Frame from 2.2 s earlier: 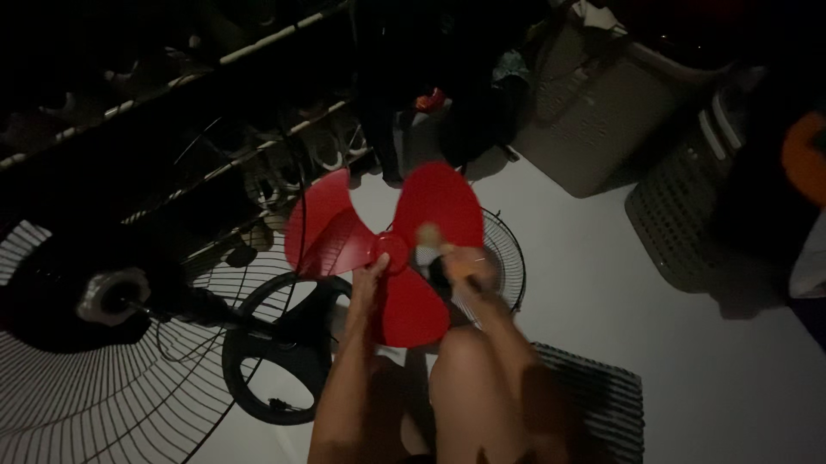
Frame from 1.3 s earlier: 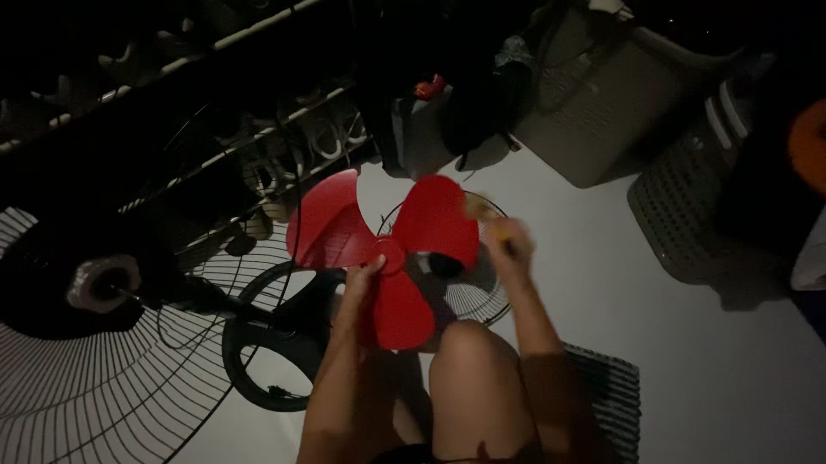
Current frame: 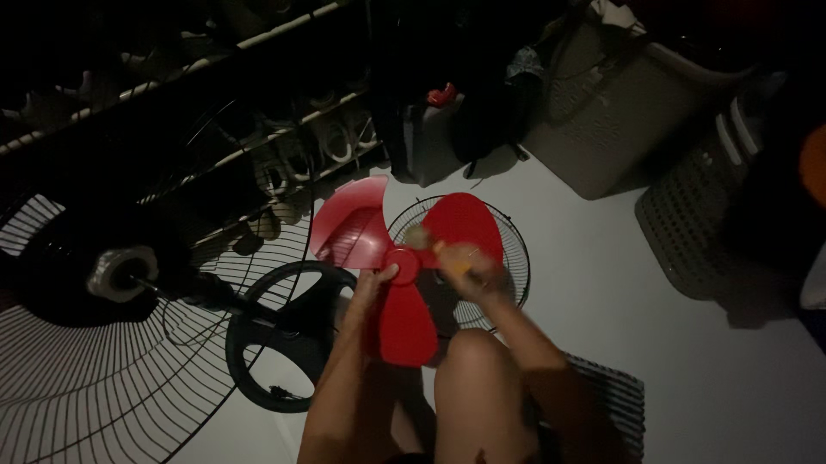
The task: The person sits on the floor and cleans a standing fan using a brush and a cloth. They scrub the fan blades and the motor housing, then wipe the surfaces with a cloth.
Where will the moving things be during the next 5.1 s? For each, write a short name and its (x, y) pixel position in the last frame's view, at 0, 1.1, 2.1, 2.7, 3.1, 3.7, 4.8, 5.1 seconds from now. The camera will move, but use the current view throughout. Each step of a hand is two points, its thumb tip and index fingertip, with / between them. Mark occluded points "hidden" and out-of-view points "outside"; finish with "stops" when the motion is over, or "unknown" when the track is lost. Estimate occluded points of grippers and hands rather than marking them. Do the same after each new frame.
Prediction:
red three-blade fan propeller: (401, 266) (385, 255) (406, 255) (386, 261) (382, 265) (412, 260) (402, 256) (408, 252)
yellow-handled paintbrush: (444, 253) (521, 265) (457, 274) (511, 253) (505, 253) (490, 227) (510, 230) (483, 245)
left hand: (396, 267)/(384, 245) (382, 258)/(376, 253) (398, 259)/(392, 256) (382, 264)/(372, 259) (376, 266)/(382, 262) (411, 261)/(399, 253) (403, 261)/(390, 257) (406, 254)/(393, 260)
right hand: (449, 250)/(450, 252) (517, 258)/(519, 268) (459, 273)/(463, 268) (505, 249)/(505, 257) (503, 250)/(507, 246) (480, 231)/(482, 226) (525, 224)/(517, 221) (512, 217)/(481, 219)

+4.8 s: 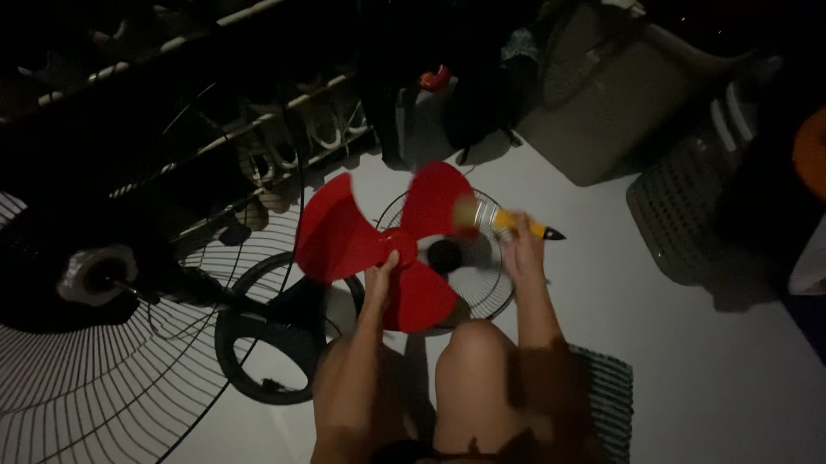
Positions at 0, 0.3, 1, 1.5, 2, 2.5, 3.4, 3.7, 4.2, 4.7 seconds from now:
red three-blade fan propeller: (396, 247) (402, 243) (433, 237) (406, 253) (405, 261) (405, 255) (371, 249) (383, 250) (387, 254) (391, 258)
yellow-handled paintbrush: (507, 220) (479, 237) (511, 241) (492, 218) (487, 230) (453, 242) (510, 247) (455, 251) (476, 241) (501, 222)
left hand: (398, 253)/(384, 248) (401, 246)/(387, 251) (414, 255)/(394, 246) (404, 249)/(393, 250) (402, 256)/(380, 259) (403, 253)/(389, 246) (368, 248)/(368, 244) (379, 251)/(374, 245) (382, 253)/(371, 246) (386, 257)/(377, 249)
right hand: (523, 214)/(514, 211) (509, 207)/(477, 210) (482, 231)/(486, 227) (497, 201)/(490, 202) (473, 231)/(472, 225) (467, 237)/(469, 234) (500, 239)/(497, 244) (459, 251)/(459, 247) (480, 233)/(480, 240) (489, 224)/(490, 225)

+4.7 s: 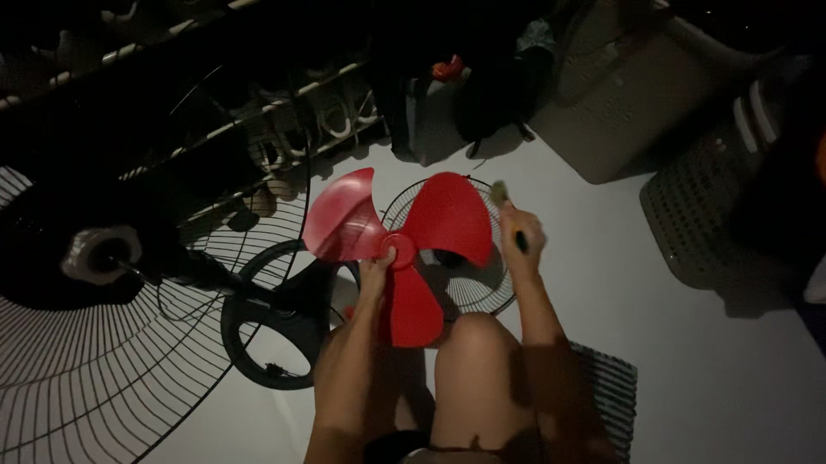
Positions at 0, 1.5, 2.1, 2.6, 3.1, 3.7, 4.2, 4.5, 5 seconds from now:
red three-blade fan propeller: (398, 250) (408, 253) (387, 250) (374, 249) (374, 249) (371, 248) (387, 247) (394, 249) (403, 254)
yellow-handled paintbrush: (510, 217) (443, 253) (504, 220) (501, 214) (503, 218) (501, 232) (484, 228) (427, 248) (480, 205)
left hand: (393, 248)/(384, 240) (405, 251)/(402, 243) (383, 249)/(378, 243) (371, 247)/(361, 246) (369, 247)/(364, 246) (364, 246)/(360, 249) (382, 248)/(381, 238) (390, 247)/(386, 240) (396, 250)/(389, 239)
right hand: (497, 219)/(498, 220) (437, 259)/(438, 254) (498, 217)/(498, 211) (496, 210)/(499, 205) (495, 211)/(498, 206) (501, 241)/(502, 228) (486, 229)/(488, 223) (431, 247)/(432, 242) (478, 202)/(477, 198)

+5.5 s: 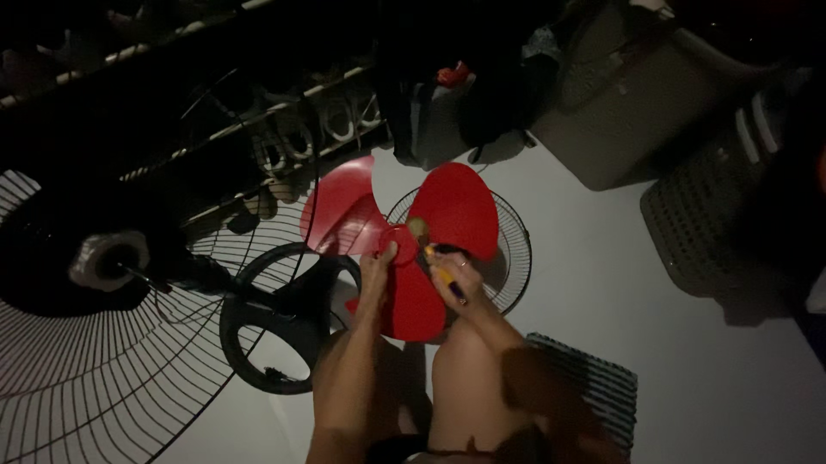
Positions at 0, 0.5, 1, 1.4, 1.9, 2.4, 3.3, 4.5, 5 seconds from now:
red three-blade fan propeller: (398, 244) (386, 244) (367, 243) (376, 247) (395, 258) (377, 250) (440, 233) (415, 251) (406, 236)
yellow-handled paintbrush: (438, 262) (456, 257) (522, 246) (474, 247) (465, 215) (481, 236) (514, 211) (532, 180) (512, 197)
left hand: (395, 245)/(394, 247) (382, 247)/(380, 241) (362, 243)/(354, 236) (371, 247)/(371, 241) (390, 257)/(384, 250) (370, 249)/(369, 241) (409, 243)/(386, 234) (405, 236)/(410, 234) (399, 233)/(385, 235)
right hand: (433, 267)/(433, 259) (456, 260)/(456, 254) (515, 247)/(514, 243) (474, 249)/(474, 241) (462, 218)/(463, 222) (487, 240)/(482, 240) (495, 184)/(493, 195) (525, 182)/(527, 176) (502, 205)/(507, 197)

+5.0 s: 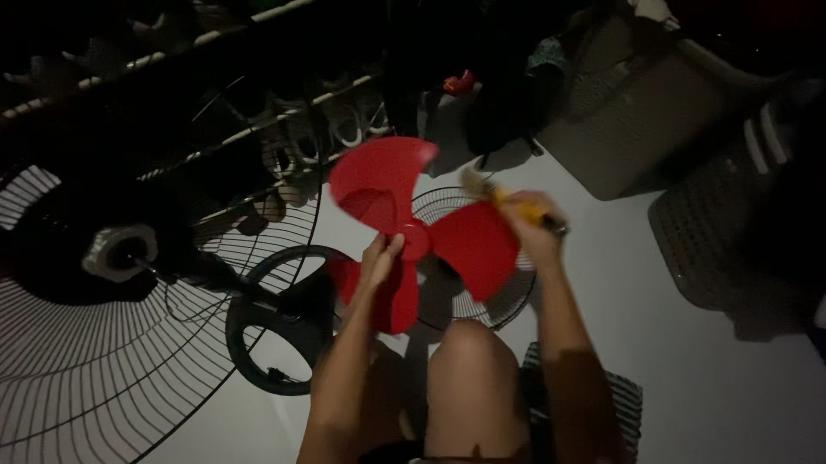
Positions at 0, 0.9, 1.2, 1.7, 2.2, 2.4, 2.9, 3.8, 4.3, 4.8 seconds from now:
red three-blade fan propeller: (410, 240) (404, 244) (413, 247) (417, 231) (412, 223) (413, 225) (416, 225) (405, 226) (394, 216) (390, 210)
yellow-handled paintbrush: (514, 202) (530, 202) (483, 220) (500, 214) (534, 206) (469, 228) (472, 210) (545, 189) (545, 209) (542, 220)
left hand: (403, 237)/(390, 239) (405, 252)/(389, 266) (413, 255)/(392, 267) (415, 236)/(396, 241) (407, 226)/(394, 232) (406, 225)/(391, 225) (412, 224)/(400, 225) (401, 226)/(393, 227) (391, 220)/(385, 219) (385, 212)/(386, 216)
right hand: (504, 211)/(509, 203) (521, 201)/(523, 196) (477, 224)/(481, 217) (506, 214)/(509, 208) (525, 208)/(527, 203) (478, 232)/(481, 224) (471, 215)/(472, 210) (541, 186)/(541, 182) (546, 195)/(547, 200) (547, 210)/(546, 215)

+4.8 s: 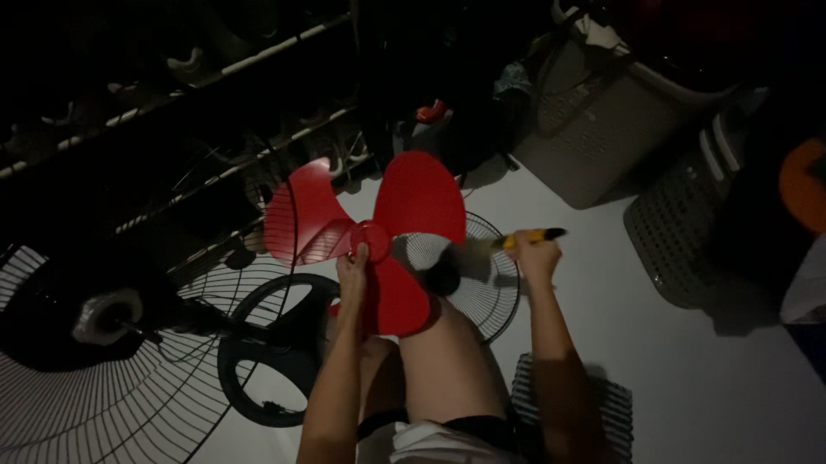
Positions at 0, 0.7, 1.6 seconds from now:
red three-blade fan propeller: (369, 241) (395, 247) (371, 247)
yellow-handled paintbrush: (514, 241) (442, 258) (483, 243)
left hand: (364, 244)/(366, 246) (386, 248)/(385, 247) (366, 248)/(368, 253)
right hand: (518, 232)/(517, 237) (441, 252)/(444, 251) (478, 245)/(478, 247)

